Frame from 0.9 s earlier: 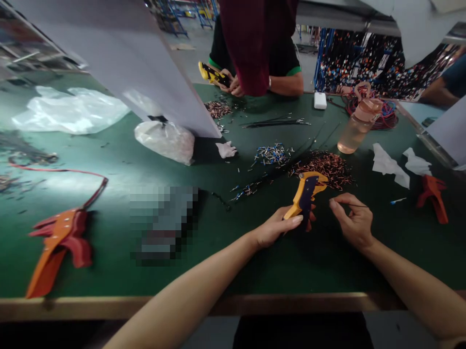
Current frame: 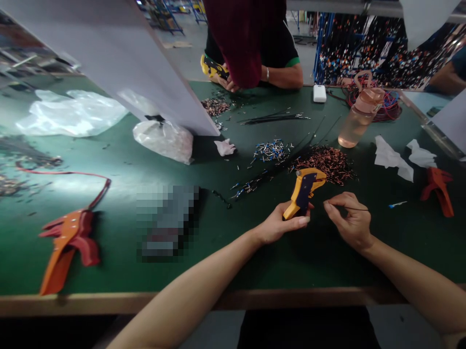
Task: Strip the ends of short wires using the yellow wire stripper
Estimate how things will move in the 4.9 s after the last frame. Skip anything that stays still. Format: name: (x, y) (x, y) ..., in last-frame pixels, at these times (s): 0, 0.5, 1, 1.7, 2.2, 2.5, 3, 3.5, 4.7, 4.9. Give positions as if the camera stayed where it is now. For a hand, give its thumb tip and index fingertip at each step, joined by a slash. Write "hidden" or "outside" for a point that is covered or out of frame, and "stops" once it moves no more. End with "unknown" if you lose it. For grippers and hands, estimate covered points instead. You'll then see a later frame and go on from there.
yellow and navy wire stripper: (304, 192) (304, 193) (302, 194) (306, 202) (302, 196) (290, 186) (297, 192) (302, 195) (286, 183) (282, 179)
short black wire with blue and white tip: (365, 210) (366, 212) (365, 197) (354, 193) (353, 193) (355, 199) (322, 238) (319, 237) (343, 214) (344, 206)
left hand: (310, 222)/(312, 211) (315, 219)/(301, 221) (303, 229)/(314, 209) (309, 234)/(313, 228) (308, 227)/(309, 223) (298, 216)/(310, 202) (296, 224)/(315, 214) (300, 228)/(314, 218) (295, 210)/(305, 195) (295, 207)/(302, 191)
right hand: (327, 204)/(325, 209) (327, 204)/(325, 211) (339, 192)/(337, 196) (338, 193)/(333, 198) (337, 190)/(337, 197) (328, 197)/(329, 202) (320, 202)/(312, 207) (317, 207)/(317, 215) (320, 212)/(313, 210) (323, 204)/(319, 206)

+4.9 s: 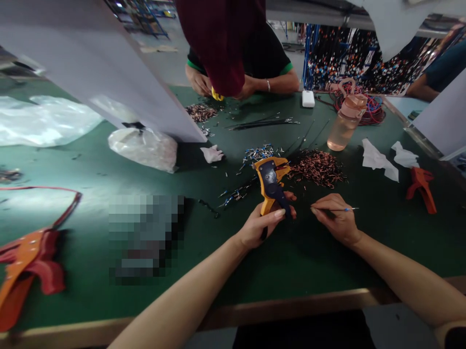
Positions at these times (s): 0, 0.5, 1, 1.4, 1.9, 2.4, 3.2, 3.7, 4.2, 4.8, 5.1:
yellow and navy wire stripper: (272, 185) (290, 197) (290, 196) (290, 199) (291, 200) (291, 199) (287, 200) (280, 190) (291, 201) (294, 205) (294, 206)
short black wire with blue and white tip: (334, 209) (346, 198) (344, 210) (344, 211) (343, 209) (342, 212) (342, 211) (346, 200) (342, 191) stops
left hand: (285, 213)/(292, 196) (294, 228)/(305, 210) (294, 225)/(302, 213) (301, 225)/(295, 224) (300, 233)/(302, 216) (304, 224)/(292, 228) (301, 227)/(292, 228) (284, 219)/(298, 203) (286, 231)/(306, 216) (295, 232)/(306, 225) (301, 228)/(298, 230)
right hand: (314, 208)/(310, 210) (325, 196)/(323, 201) (319, 207)/(316, 213) (319, 209)/(316, 214) (320, 207)/(317, 211) (318, 210)/(316, 214) (319, 209)/(317, 215) (324, 198)/(323, 202) (328, 193)/(326, 196) stops

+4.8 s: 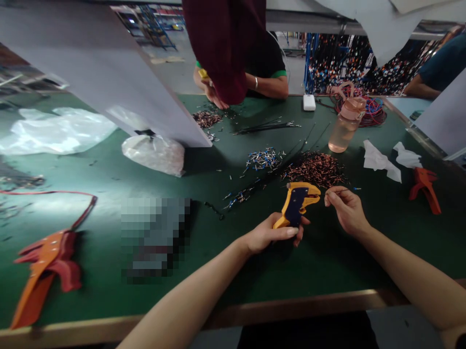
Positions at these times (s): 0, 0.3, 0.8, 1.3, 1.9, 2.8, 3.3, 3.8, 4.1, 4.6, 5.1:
yellow and navy wire stripper: (295, 206) (296, 207) (276, 191) (285, 198) (292, 203) (274, 190) (290, 200) (291, 201) (289, 202) (286, 202) (285, 205)
short black wire with blue and white tip: (341, 190) (343, 190) (344, 200) (303, 240) (306, 240) (319, 230) (335, 206) (333, 208) (331, 208) stops
left hand: (296, 232)/(307, 225) (302, 228)/(300, 231) (285, 219)/(299, 204) (283, 227)/(303, 221) (290, 235)/(304, 227) (283, 214)/(295, 202) (292, 230)/(306, 215) (296, 230)/(306, 219) (297, 228)/(302, 219) (299, 226)/(295, 225) (302, 226)/(294, 225)
right hand: (328, 193)/(325, 196) (329, 193)/(327, 196) (323, 199)/(322, 203) (308, 214)/(301, 218) (315, 205)/(317, 211) (310, 226)/(301, 223) (323, 205)/(317, 204) (319, 208)/(314, 208) (318, 207)/(312, 211) (317, 206)/(310, 210) (315, 207)/(307, 210)

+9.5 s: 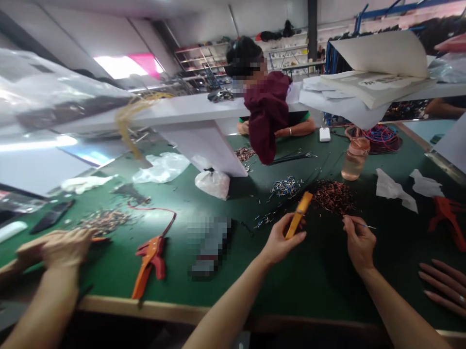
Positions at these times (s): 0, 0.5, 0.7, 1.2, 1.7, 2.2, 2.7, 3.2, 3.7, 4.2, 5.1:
yellow and navy wire stripper: (299, 215) (306, 225) (307, 226) (307, 228) (307, 229) (302, 224) (311, 234) (313, 237) (314, 240) (314, 238) (300, 225)
short black wire with blue and white tip: (360, 224) (348, 234) (345, 238) (336, 243) (336, 243) (352, 231) (350, 225) (345, 225) (343, 225) (348, 225) (339, 233)
left hand: (305, 236)/(304, 219) (309, 247)/(318, 232) (310, 249)/(320, 233) (312, 249)/(320, 240) (317, 247)/(313, 250) (308, 246)/(315, 236) (311, 262)/(322, 249) (313, 266)/(325, 253) (317, 266)/(324, 257) (320, 260)/(319, 263) (307, 247)/(315, 232)
right hand: (346, 219)/(343, 221) (335, 229)/(331, 232) (332, 232)/(327, 234) (327, 237)/(320, 239) (326, 237)/(320, 240) (337, 226)/(333, 231) (340, 221)/(336, 228) (338, 222)/(334, 231) (336, 223)/(332, 232) (338, 223)/(335, 234) (328, 231)/(325, 236)

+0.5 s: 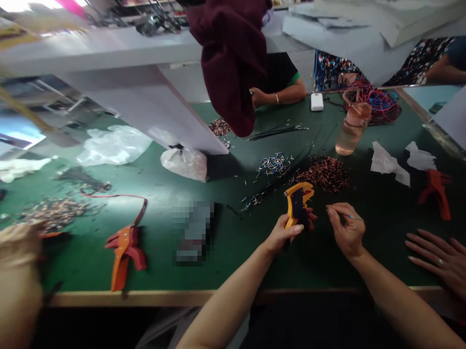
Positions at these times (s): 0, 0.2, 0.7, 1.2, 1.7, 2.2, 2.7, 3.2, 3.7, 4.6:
yellow and navy wire stripper: (298, 206) (299, 206) (300, 208) (300, 209) (294, 204) (304, 214) (306, 217) (307, 220) (307, 217) (291, 206)
short black wire with blue and white tip: (344, 213) (340, 218) (331, 223) (330, 223) (347, 210) (345, 204) (341, 204) (338, 204) (344, 204) (333, 212)
left hand: (302, 228)/(311, 211) (303, 231)/(313, 213) (306, 230)/(313, 219) (310, 227)/(306, 229) (301, 227)/(308, 216) (304, 243)/(315, 227) (306, 246)/(318, 231) (311, 246)/(317, 235) (313, 240)/(312, 240) (300, 229)/(307, 212)
right hand: (329, 208)/(325, 211) (327, 212)/(322, 214) (321, 217)/(314, 219) (320, 217)/(314, 221) (332, 205)/(327, 210) (335, 200)/(330, 206) (333, 201)/(328, 209) (331, 203)/(326, 211) (333, 202)/(329, 213) (321, 211)/(319, 216)

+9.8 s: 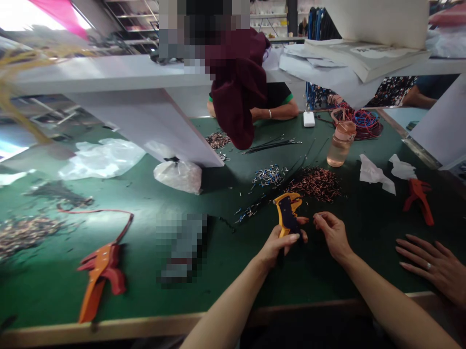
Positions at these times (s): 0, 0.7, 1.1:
yellow and navy wire stripper: (288, 215) (271, 211) (277, 218)
short black wire with blue and white tip: (320, 219) (301, 235) (304, 246)
left hand: (297, 236)/(304, 222) (290, 225)/(290, 212) (292, 238)/(295, 218)
right hand: (314, 215)/(313, 220) (302, 243)/(301, 245) (305, 264)/(299, 264)

